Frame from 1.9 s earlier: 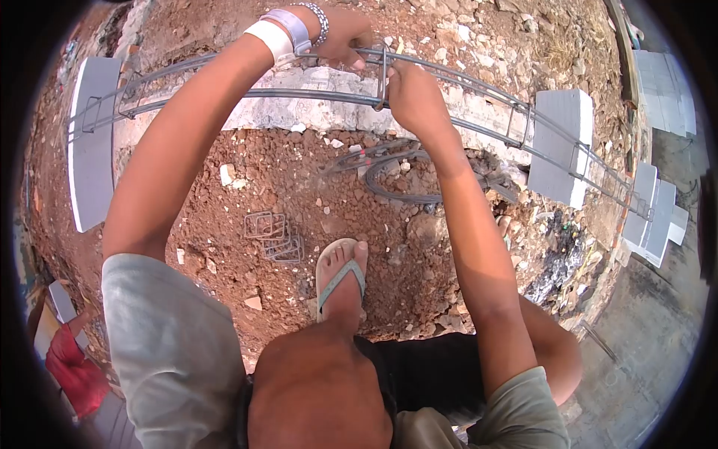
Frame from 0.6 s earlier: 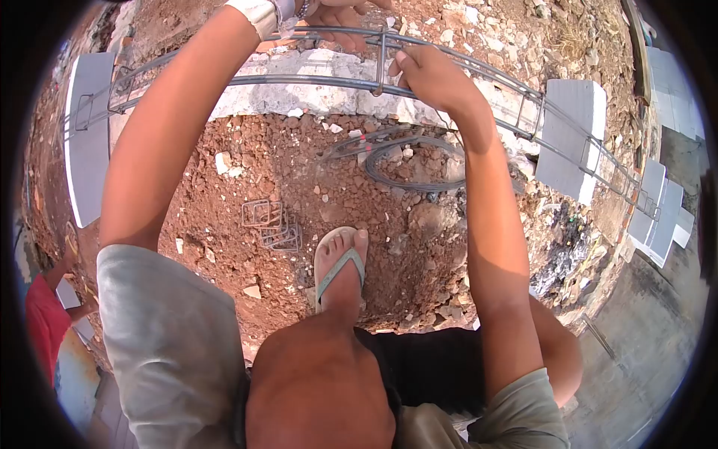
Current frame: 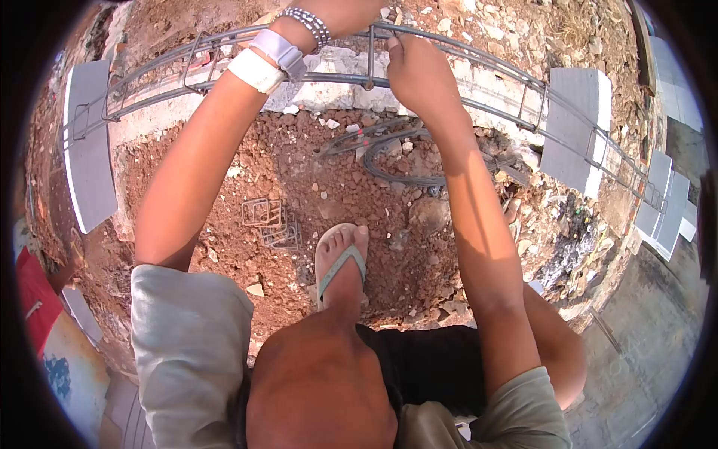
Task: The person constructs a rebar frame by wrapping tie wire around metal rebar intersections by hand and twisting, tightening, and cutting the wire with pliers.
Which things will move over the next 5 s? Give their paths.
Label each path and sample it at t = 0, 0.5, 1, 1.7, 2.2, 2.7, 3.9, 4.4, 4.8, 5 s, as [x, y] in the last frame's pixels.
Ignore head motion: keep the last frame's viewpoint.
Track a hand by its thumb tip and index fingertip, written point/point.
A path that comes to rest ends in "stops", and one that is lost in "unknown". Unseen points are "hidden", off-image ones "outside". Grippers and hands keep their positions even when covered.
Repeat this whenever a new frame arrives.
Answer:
dark metal pliers with red handle bands: [359, 137] [359, 137] [359, 137] [359, 137] [359, 137] [350, 141] [362, 200] [341, 194] [341, 194] [292, 190]
short length of thin tie wire: [387, 37] [376, 28] [378, 25] hidden hidden hidden hidden hidden hidden hidden
left hand: outside [368, 15]/outside [366, 15]/outside [374, 26]/[375, 19] [365, 6]/outside [365, 12]/outside [380, 15]/[364, 16] [385, 5]/[381, 8] [380, 12]/[373, 2] [380, 15]/[368, 1]
right hand: [394, 48]/[397, 56] [385, 59]/[384, 61] [398, 35]/[414, 35] outside outside [366, 168]/[370, 144] [369, 224]/[360, 203] [323, 213]/[324, 186] [307, 211]/[289, 193] [309, 224]/[291, 207]

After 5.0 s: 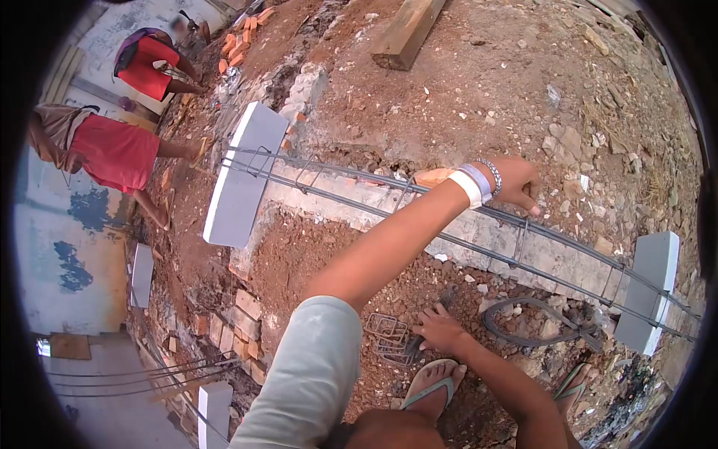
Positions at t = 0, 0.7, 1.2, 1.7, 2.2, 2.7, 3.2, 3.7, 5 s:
dark metal pliers with red handle bands: [432, 321] [499, 314] [577, 218] [578, 183] [568, 171] [560, 167] [545, 155] [549, 156] [553, 178]
left hand: [533, 216]/[526, 199] [548, 212]/[531, 196] [551, 200]/[532, 200] [549, 189]/[540, 186] [542, 186]/[530, 182] [544, 187]/[533, 181] [538, 187]/[524, 177] [568, 172]/[559, 182] [576, 182]/[572, 186]
right hand: [426, 349]/[417, 332] [479, 307]/[495, 301] [603, 195]/[610, 173] [593, 147]/[594, 138] [578, 129]/[574, 130] [572, 121]/[566, 127] [540, 83]/[537, 100] [551, 83]/[545, 89] [573, 107]/[569, 114]

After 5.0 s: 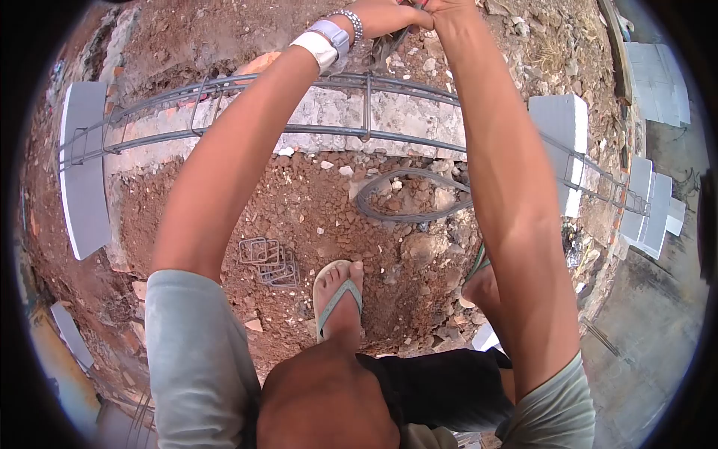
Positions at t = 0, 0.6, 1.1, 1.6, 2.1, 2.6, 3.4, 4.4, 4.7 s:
dark metal pliers with red handle bands: [404, 25] [452, 32] [463, 50] [442, 5] [443, 11] outside outside hidden hidden
left hand: [438, 22]/[432, 29] [442, 58]/[434, 50] [452, 76]/[430, 59] [446, 33]/[436, 37] [447, 22]/[421, 10] [442, 8]/[422, 27] outside/[406, 9] [424, 25]/[409, 28] [428, 41]/[413, 41]
right hand: outside outside [543, 17]/[524, 32] outside outside outside outside outside outside

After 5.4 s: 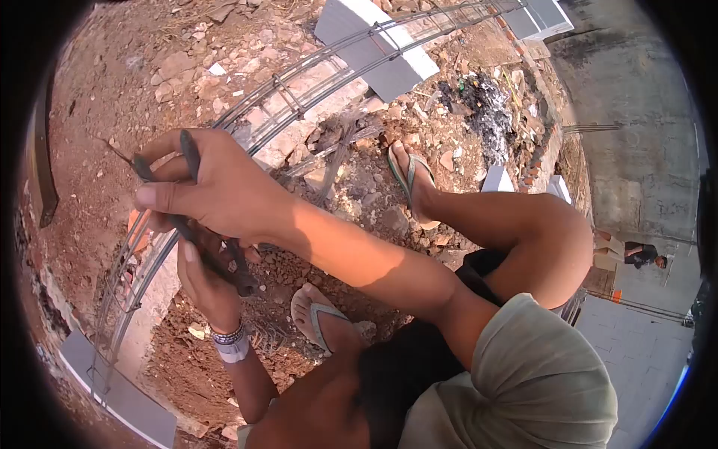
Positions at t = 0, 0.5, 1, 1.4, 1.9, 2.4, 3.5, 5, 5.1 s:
dark metal pliers with red handle bands: [204, 233] [278, 265] [237, 267] [220, 259] stops
short length of thin tie wire: hidden hidden hidden hidden hidden [248, 234] [202, 219] [201, 264] [211, 256]
left hand: [179, 243]/[199, 221] [259, 297]/[261, 291] [233, 306]/[228, 307] [226, 296]/[225, 302] [238, 286]/[235, 301] [136, 284]/[142, 270] [175, 213]/[159, 217] [179, 298]/[190, 263] [210, 292]/[216, 260]
right hand: [146, 195]/[152, 169] [243, 246]/[238, 243] [244, 214]/[244, 208] [225, 316]/[209, 291] [261, 305]/[266, 302] [257, 237]/[256, 239] [214, 228]/[208, 228] [211, 269]/[212, 271] [212, 262]/[212, 266]

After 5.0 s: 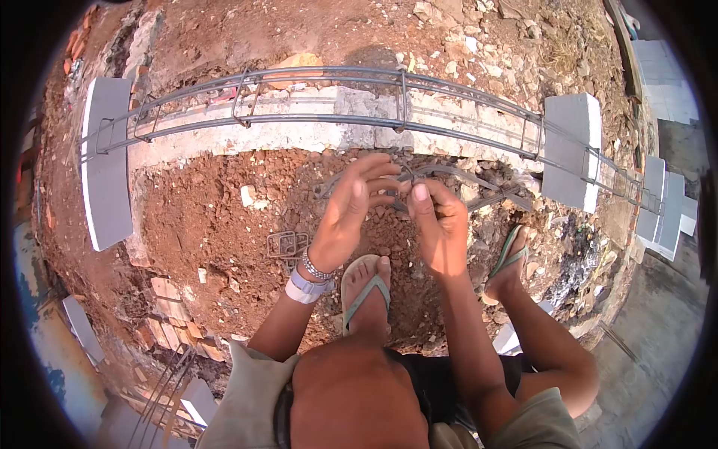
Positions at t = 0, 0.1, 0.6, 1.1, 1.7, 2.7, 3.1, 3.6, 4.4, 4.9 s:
short length of thin tie wire: [408, 175] [417, 179] [426, 189] [432, 193] [434, 196] [436, 167] [441, 166] [441, 167] [439, 184] [419, 189]
left hand: [362, 177]/[388, 160] [386, 203]/[399, 181] [407, 206]/[402, 241] [411, 210]/[404, 248] [417, 209]/[398, 246] [417, 173]/[412, 204] [411, 172]/[392, 200] [408, 177]/[389, 203] [415, 186]/[400, 216] [415, 186]/[408, 205]
right hand: [413, 190]/[399, 188] [420, 187]/[404, 184] [440, 183]/[418, 178] [452, 183]/[438, 187] [441, 174]/[447, 173] [446, 166]/[436, 176] [455, 168]/[464, 164] [472, 154]/[445, 164] [453, 173]/[447, 183] [411, 206]/[403, 199]

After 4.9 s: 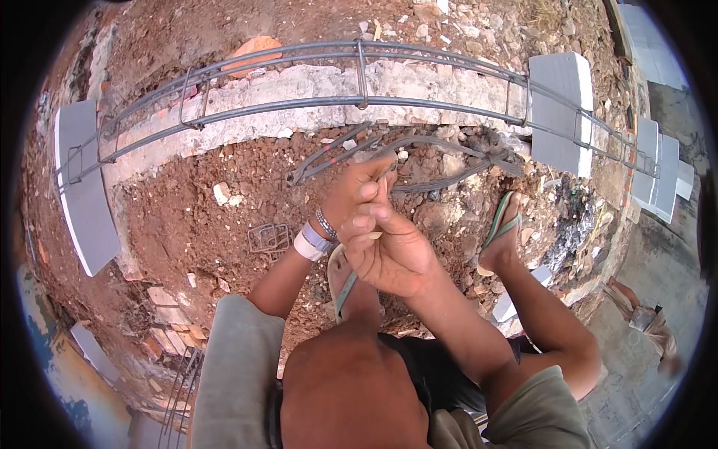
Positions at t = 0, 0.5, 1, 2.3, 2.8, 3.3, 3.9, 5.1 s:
short length of thin tie wire: [388, 173] [392, 154] [393, 182] [390, 177] [388, 180] [398, 198] [387, 184] [399, 191]
left hand: [384, 169]/[380, 189] [368, 151]/[356, 188] [373, 186]/[337, 196] [367, 173]/[354, 209] [354, 179]/[330, 210] [385, 200]/[354, 218] [364, 187]/[343, 219] [392, 193]/[366, 205]
right hand: [376, 197]/[367, 190] [408, 161]/[400, 169] [420, 186]/[438, 181] [398, 180]/[392, 200] [410, 175]/[406, 188] [423, 202]/[431, 203] [401, 181]/[398, 193] [421, 195]/[433, 194]

